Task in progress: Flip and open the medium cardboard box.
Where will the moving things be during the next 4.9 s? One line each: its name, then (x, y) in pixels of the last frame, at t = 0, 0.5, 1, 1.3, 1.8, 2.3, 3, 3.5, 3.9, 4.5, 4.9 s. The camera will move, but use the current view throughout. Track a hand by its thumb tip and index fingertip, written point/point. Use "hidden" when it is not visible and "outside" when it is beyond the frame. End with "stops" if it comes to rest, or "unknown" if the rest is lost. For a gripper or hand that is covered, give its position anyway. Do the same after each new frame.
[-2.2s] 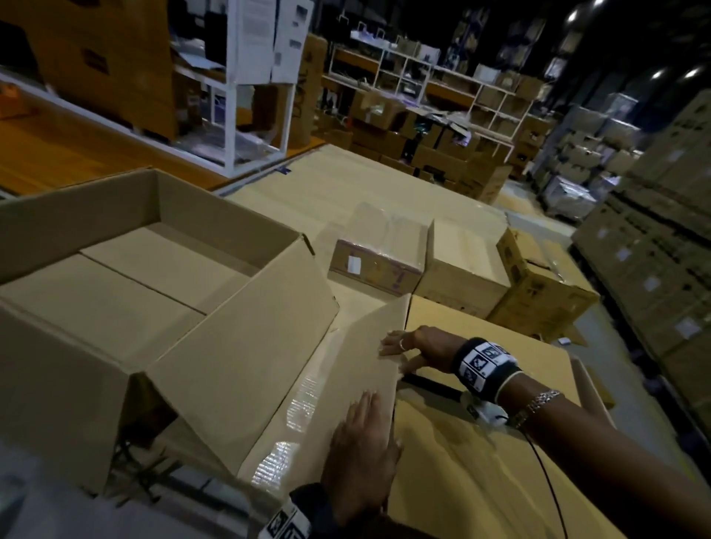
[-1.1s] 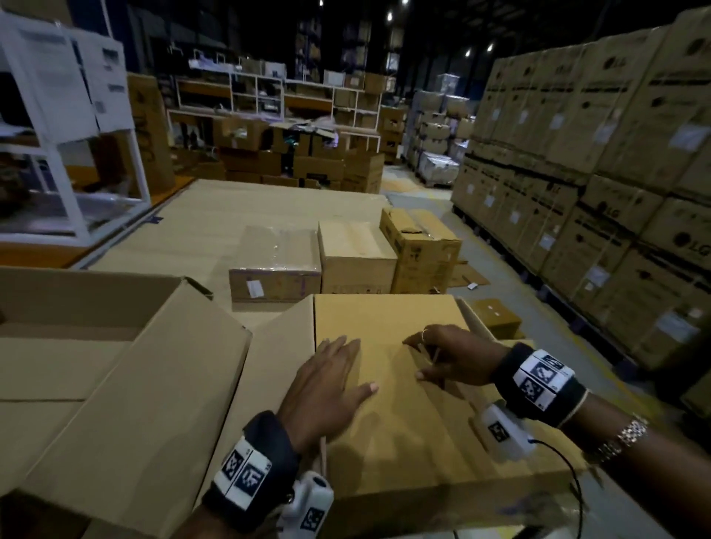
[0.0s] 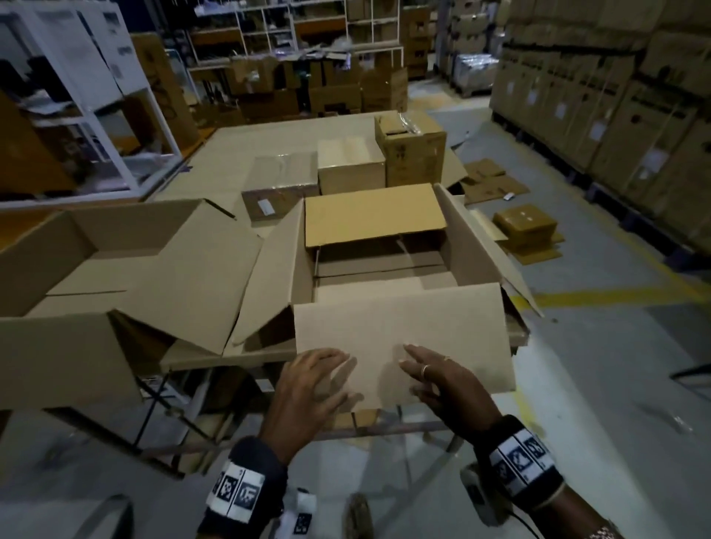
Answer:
medium cardboard box with yellowish outside: (383, 283) (371, 270) (375, 265) (379, 269) (383, 290) (374, 265) (368, 239) (370, 252) (373, 259) stops
left hand: (350, 394)/(349, 358) (359, 304)/(361, 300) (354, 301)/(356, 303) (338, 302)/(343, 305) (337, 280)/(335, 273) (374, 213)/(361, 222) (360, 209)/(348, 171) (354, 198)/(352, 176) (352, 198)/(355, 181) (352, 202)/(350, 182) (350, 209)/(347, 190)
right hand: (418, 392)/(401, 365) (381, 302)/(374, 295) (394, 294)/(387, 291) (454, 290)/(451, 287) (439, 268)/(439, 263) (368, 203)/(371, 207) (369, 195)/(367, 157) (366, 195)/(363, 178) (370, 194)/(367, 180) (407, 191)/(402, 174) (411, 190)/(418, 199)

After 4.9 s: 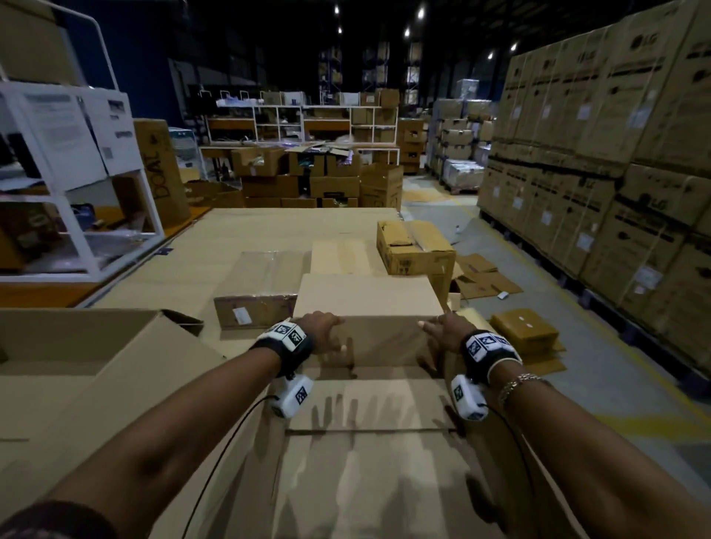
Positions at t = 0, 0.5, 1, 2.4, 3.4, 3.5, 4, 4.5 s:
medium cardboard box with yellowish outside: (369, 422) (397, 475) (398, 498) (353, 487) (319, 468) (276, 457) outside outside
left hand: (344, 347)/(342, 317) (372, 471)/(364, 431) outside (180, 393)/(182, 358) (60, 378)/(84, 337) outside/(29, 336) outside outside
right hand: (422, 329)/(429, 338) (485, 457)/(498, 460) outside/(562, 530) (574, 392)/(577, 353) (487, 374)/(485, 386) (457, 360)/(448, 359) (222, 330)/(212, 296) outside

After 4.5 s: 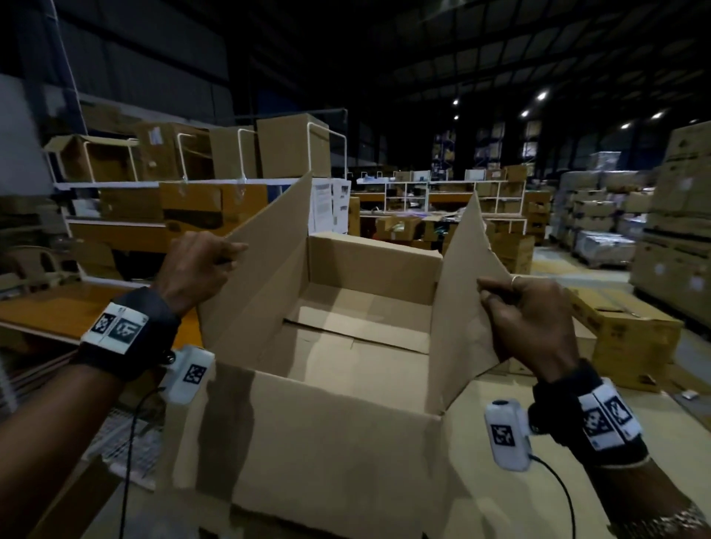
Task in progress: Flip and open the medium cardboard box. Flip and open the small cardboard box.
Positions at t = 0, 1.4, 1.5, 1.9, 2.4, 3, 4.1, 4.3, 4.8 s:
medium cardboard box with yellowish outside: (350, 350) (300, 394) (299, 396) (308, 402) (319, 408) (312, 407) (304, 399) stops
left hand: (233, 264)/(244, 243) (200, 314)/(213, 308) (205, 317)/(218, 310) (209, 327)/(220, 315) (220, 386)/(215, 370) (225, 424)/(211, 424) (381, 460)/(387, 434) (476, 503)/(476, 469) (516, 455)/(505, 419)
right hand: (484, 296)/(481, 279) (362, 325)/(351, 323) (356, 342)/(345, 339) (357, 354)/(353, 347) (380, 409)/(414, 393) (278, 433)/(308, 440) (449, 527)/(415, 465) outside/(520, 496) (573, 473)/(583, 449)

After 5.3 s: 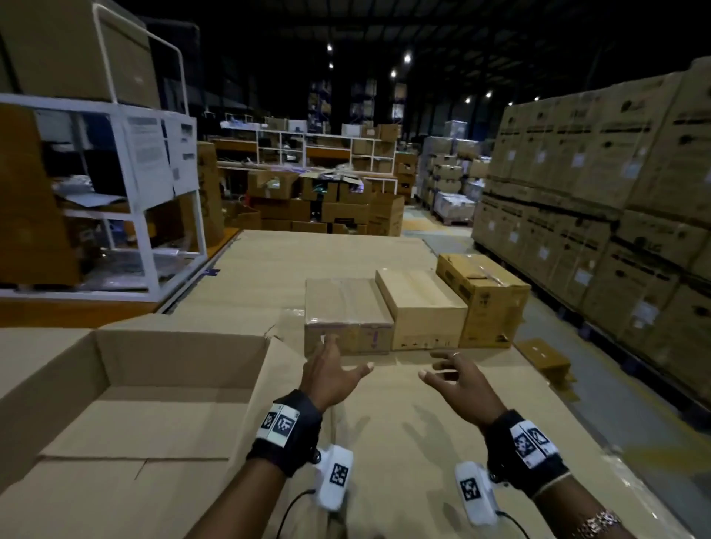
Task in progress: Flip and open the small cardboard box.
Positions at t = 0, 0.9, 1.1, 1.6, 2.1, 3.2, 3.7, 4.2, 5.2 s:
small taped cardboard box with purple markings: (348, 316) (346, 313) (344, 312) (354, 323) (383, 368) (455, 434) (456, 430) (460, 460) (509, 451)
left hand: (372, 363)/(342, 342) (336, 310)/(319, 329) (324, 313)/(320, 328) (349, 313)/(328, 308) (363, 386)/(349, 373) (454, 483)/(422, 468) (455, 520)/(457, 532) outside (524, 408)/(482, 429)
right hand: (420, 372)/(429, 356) (383, 325)/(382, 319) (380, 328)/(381, 319) (405, 334)/(403, 326) (447, 371)/(445, 356) (536, 478)/(540, 460) (547, 500)/(569, 475) outside/(590, 530) (632, 397)/(612, 403)

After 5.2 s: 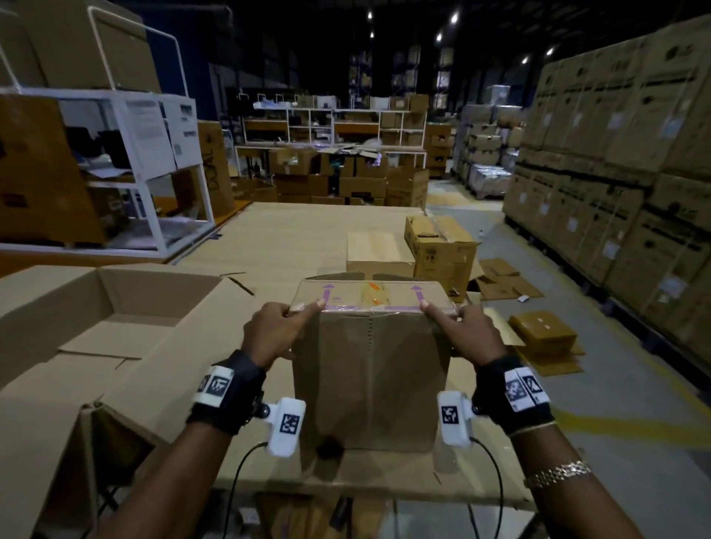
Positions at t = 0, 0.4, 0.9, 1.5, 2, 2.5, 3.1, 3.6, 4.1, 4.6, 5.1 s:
small taped cardboard box with purple markings: (372, 358) (372, 364) (368, 391) (364, 393) (384, 383) (394, 384) (390, 382) (391, 375) (391, 371) (350, 371) (350, 381)
left hand: (325, 301)/(309, 322) (305, 358)/(306, 352) (312, 459)/(309, 434) (316, 430)/(314, 399) (376, 359)/(383, 346) (420, 364)/(435, 357) (422, 363)/(429, 359) (423, 348)/(427, 330) (351, 390)/(341, 352) (311, 383)/(282, 341) (286, 409)/(279, 395)
right hand: (423, 300)/(439, 316) (440, 365)/(444, 350) (422, 458)/(433, 434) (381, 446)/(386, 432) (412, 399)/(426, 365) (440, 401)/(442, 385) (436, 383)/(431, 375) (437, 384)/(440, 365) (376, 401)/(369, 378) (327, 362)/(319, 328) (309, 385)/(302, 379)

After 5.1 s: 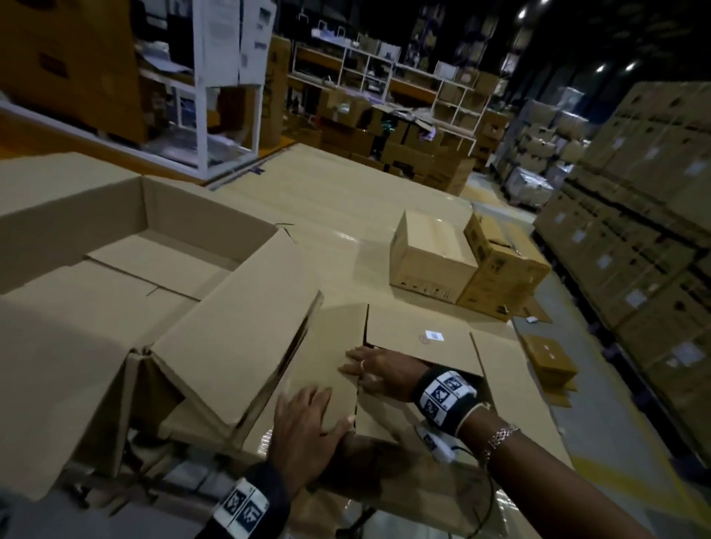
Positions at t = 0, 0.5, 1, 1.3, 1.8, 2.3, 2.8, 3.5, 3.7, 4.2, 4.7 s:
small taped cardboard box with purple markings: (417, 395) (418, 386) (412, 389) (420, 388) (444, 408) (431, 421) (429, 417) (424, 417) (425, 415) (426, 416) (435, 419)
left hand: (355, 415)/(333, 385) (363, 383)/(344, 357) (358, 382)/(351, 356) (372, 375)/(358, 352) (407, 367)/(417, 369) (381, 479)/(396, 469) (410, 454)/(409, 446) (387, 468)/(387, 450) (375, 448)/(376, 449) (383, 438)/(379, 437) (400, 368)/(400, 353)
right hand: (364, 382)/(354, 370) (364, 361)/(354, 343) (367, 350)/(357, 341) (413, 384)/(404, 377) (477, 424)/(464, 403) (431, 538)/(426, 490) (426, 457)/(417, 436) (457, 462)/(446, 452) (471, 467)/(463, 463) (469, 469)/(461, 464) (463, 374)/(456, 359)

